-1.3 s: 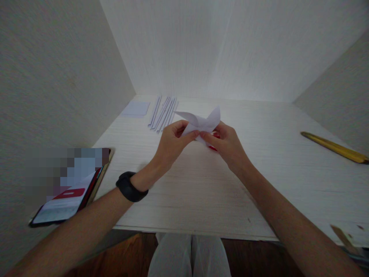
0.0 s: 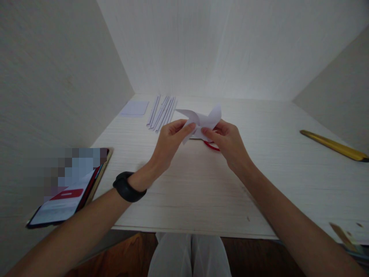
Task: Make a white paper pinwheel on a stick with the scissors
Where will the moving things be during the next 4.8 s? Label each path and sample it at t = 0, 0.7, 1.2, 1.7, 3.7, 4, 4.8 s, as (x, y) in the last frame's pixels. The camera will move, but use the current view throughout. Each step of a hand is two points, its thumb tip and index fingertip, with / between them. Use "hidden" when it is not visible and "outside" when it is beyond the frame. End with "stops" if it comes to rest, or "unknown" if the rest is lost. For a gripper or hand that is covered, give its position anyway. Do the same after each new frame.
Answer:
left hand: (196, 124)/(199, 127) (200, 128)/(199, 125) (200, 127)/(197, 127) (199, 127)/(197, 128) (198, 128)/(195, 132) (198, 128)/(195, 133) (201, 130)/(196, 132)

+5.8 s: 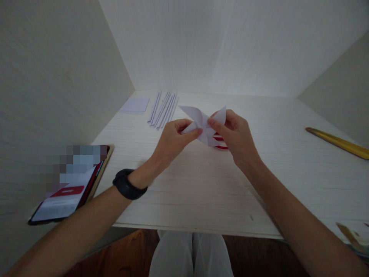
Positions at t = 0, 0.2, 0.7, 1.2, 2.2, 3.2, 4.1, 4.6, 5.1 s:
left hand: (203, 130)/(201, 131) (202, 129)/(201, 131) (202, 129)/(201, 130) (200, 128)/(198, 131) (204, 126)/(200, 130) (197, 117)/(200, 124) (203, 125)/(201, 125) (205, 125)/(201, 124) (194, 110)/(192, 116)
right hand: (208, 120)/(210, 121) (213, 115)/(217, 114) (217, 116)/(222, 107) (201, 128)/(199, 125) (202, 129)/(199, 126) (205, 125)/(204, 126) (204, 127)/(201, 128) (204, 127)/(203, 128) (203, 130)/(201, 128)

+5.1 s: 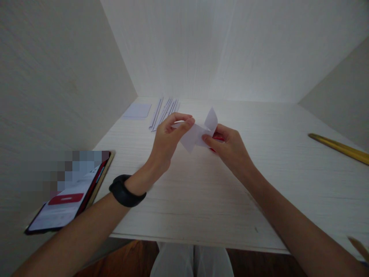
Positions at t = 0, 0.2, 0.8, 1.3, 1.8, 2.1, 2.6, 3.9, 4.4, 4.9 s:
white paper pinwheel: (199, 132) (199, 132) (200, 132) (199, 132) (200, 131) (200, 130) (200, 130) (203, 131) (201, 140) (199, 140)
left hand: (194, 118)/(192, 123) (196, 120)/(190, 123) (195, 126)/(189, 116) (194, 125)/(193, 126) (197, 128)/(195, 128) (197, 127)/(195, 127) (196, 127)/(194, 129) (199, 132)/(196, 135) (200, 136)/(196, 133) (198, 137)/(196, 137)
right hand: (203, 137)/(201, 135) (203, 137)/(200, 135) (203, 137)/(201, 135) (203, 137)/(201, 135) (202, 136)/(201, 135) (200, 135)/(198, 132) (201, 133)/(199, 133) (203, 133)/(202, 131) (201, 143)/(198, 142) (201, 141)/(200, 140)

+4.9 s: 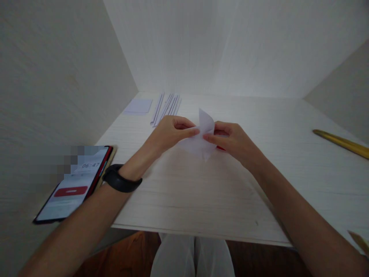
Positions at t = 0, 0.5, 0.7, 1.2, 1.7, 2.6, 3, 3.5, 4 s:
right hand: (203, 136)/(202, 135) (216, 114)/(213, 134) (213, 120)/(212, 135) (212, 129)/(203, 132) (207, 129)/(203, 132) (203, 129)/(203, 129) (205, 127)/(203, 135) (203, 130)/(206, 125) (203, 128)/(203, 129)

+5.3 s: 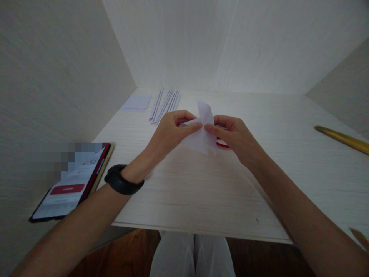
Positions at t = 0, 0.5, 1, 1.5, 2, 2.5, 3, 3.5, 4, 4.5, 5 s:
white paper pinwheel: (204, 129) (203, 127) (203, 127) (203, 129) (203, 128) (204, 127) (204, 128) (204, 128) (205, 120) (205, 117) (205, 116)
right hand: (205, 125)/(204, 130) (202, 126)/(203, 129) (204, 126)/(203, 131) (202, 129)/(200, 129) (203, 128)/(200, 130) (203, 127)/(200, 128) (204, 127)/(200, 128) (203, 127)/(202, 129) (213, 138)/(205, 129) (212, 120)/(206, 123) (207, 118)/(203, 119)

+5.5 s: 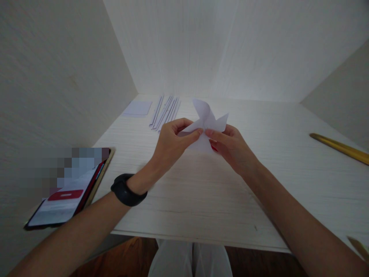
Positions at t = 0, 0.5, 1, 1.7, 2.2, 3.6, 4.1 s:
right hand: (206, 130)/(200, 127) (212, 131)/(206, 129) (208, 128)/(202, 127) (205, 133)/(205, 133) (205, 135)/(207, 134) (209, 125)/(207, 128) (206, 128)/(204, 130)

